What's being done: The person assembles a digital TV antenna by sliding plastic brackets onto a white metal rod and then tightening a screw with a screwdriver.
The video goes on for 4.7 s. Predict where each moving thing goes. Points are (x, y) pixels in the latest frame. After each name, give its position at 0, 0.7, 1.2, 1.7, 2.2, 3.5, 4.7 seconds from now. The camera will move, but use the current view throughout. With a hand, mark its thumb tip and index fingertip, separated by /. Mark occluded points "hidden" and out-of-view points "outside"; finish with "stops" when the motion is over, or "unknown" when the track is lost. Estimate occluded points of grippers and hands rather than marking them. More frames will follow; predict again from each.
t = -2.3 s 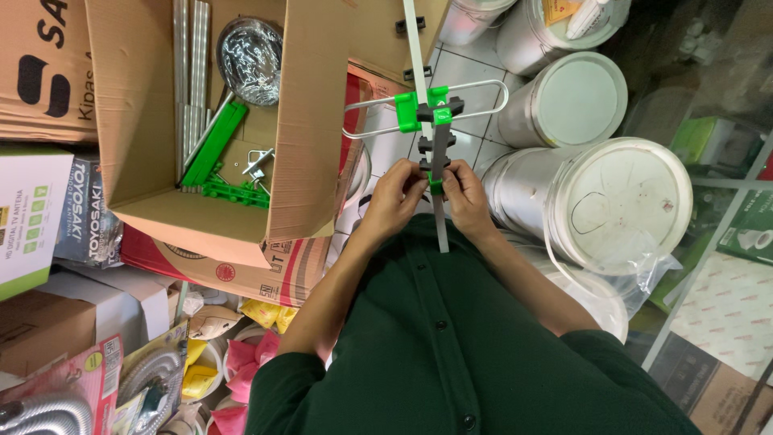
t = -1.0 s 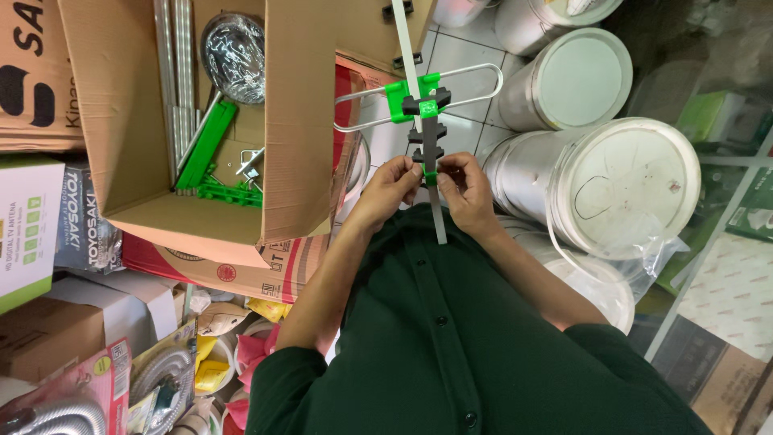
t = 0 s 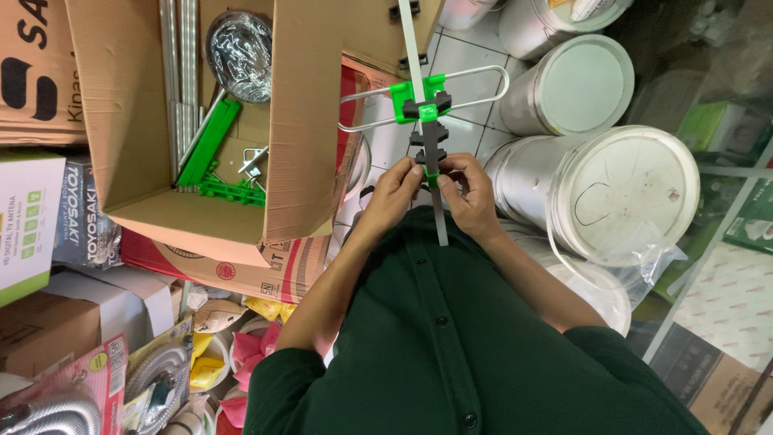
TV antenna with white rod and green brackets: (422, 108) (419, 106) (421, 109) (421, 107) (420, 107) (413, 90) (388, 73)
left hand: (419, 168)/(418, 181) (419, 168)/(420, 175) (422, 175)/(421, 170) (422, 169)/(423, 182) (424, 168)/(422, 181) (423, 173)/(415, 146) (404, 202)/(398, 176)
right hand: (440, 179)/(440, 165) (436, 179)/(437, 166) (437, 181)/(440, 166) (438, 179)/(441, 165) (437, 179)/(440, 167) (428, 169)/(428, 142) (448, 187)/(456, 164)

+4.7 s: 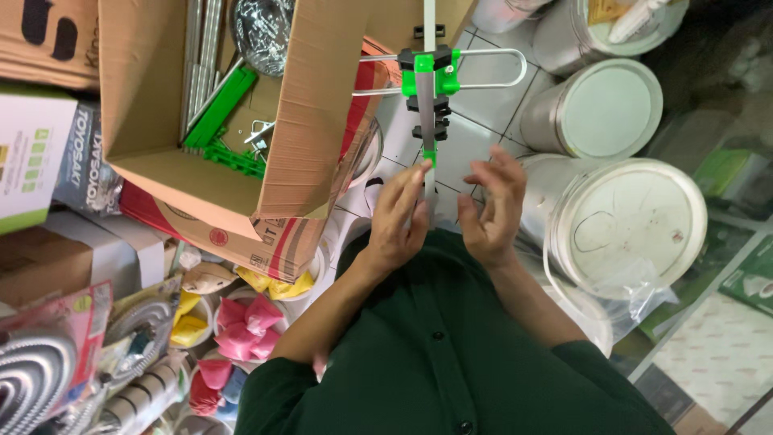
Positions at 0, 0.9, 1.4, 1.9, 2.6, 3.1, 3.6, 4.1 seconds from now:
left hand: (419, 202)/(419, 174) (185, 183)/(160, 156) (122, 109)/(113, 95) (106, 97)/(106, 79) (117, 95)/(111, 80) (115, 93)/(107, 79) (98, 84)/(88, 78) (92, 84)/(83, 80)
right hand: (466, 194)/(480, 173) (248, 199)/(237, 181) (182, 108)/(182, 98) (231, 97)/(240, 93) (237, 100)/(237, 93) (167, 77)/(168, 80) (179, 74)/(180, 71) (236, 119)/(236, 114)

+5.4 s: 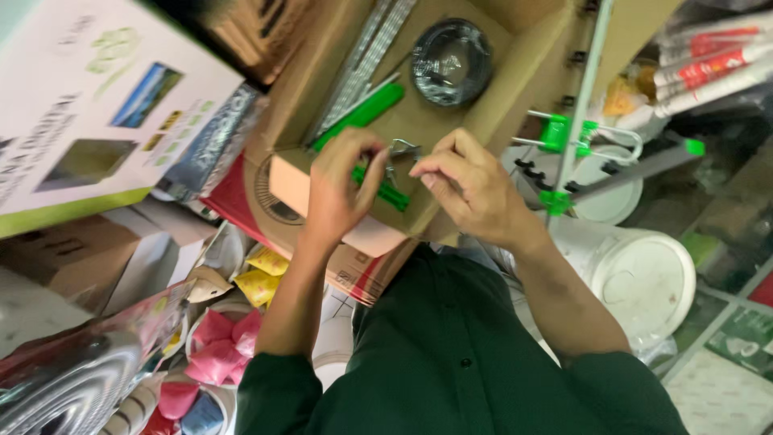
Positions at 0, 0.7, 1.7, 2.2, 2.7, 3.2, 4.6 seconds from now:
TV antenna with white rod and green brackets: (566, 146) (566, 146) (566, 146) (566, 146) (574, 166) (572, 164) (567, 163)
left hand: (384, 155)/(378, 148) (545, 253)/(547, 247) (535, 225)/(534, 221) (540, 227)/(539, 225) (546, 228)/(544, 226) stops
right hand: (426, 175)/(417, 170) (621, 273)/(621, 266) (582, 226)/(584, 221) (581, 220)/(582, 218) (581, 219)/(583, 217) (576, 222)/(575, 217) (564, 219)/(561, 222)

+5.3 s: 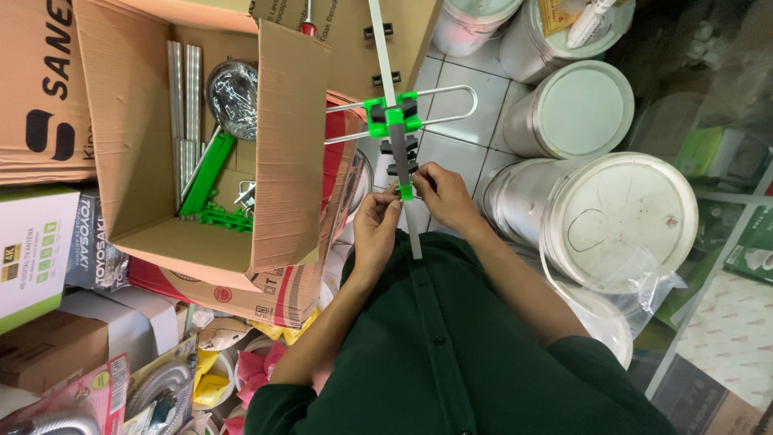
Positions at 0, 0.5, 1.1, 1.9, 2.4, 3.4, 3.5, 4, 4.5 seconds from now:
TV antenna with white rod and green brackets: (394, 122) (394, 124) (411, 125) (416, 126) (423, 125) (442, 126) stops
left hand: (397, 203)/(396, 203) (400, 206)/(398, 204) (408, 210)/(406, 208) (418, 222)/(415, 216) (445, 230)/(438, 228) (467, 234)/(463, 231) stops
right hand: (415, 178)/(417, 180) (418, 183)/(416, 178) (422, 189)/(415, 186) (429, 181)/(423, 181) (428, 182)/(428, 178) (467, 179)/(446, 188) (457, 181)/(445, 187) (452, 182)/(446, 190) (464, 183)/(447, 188)

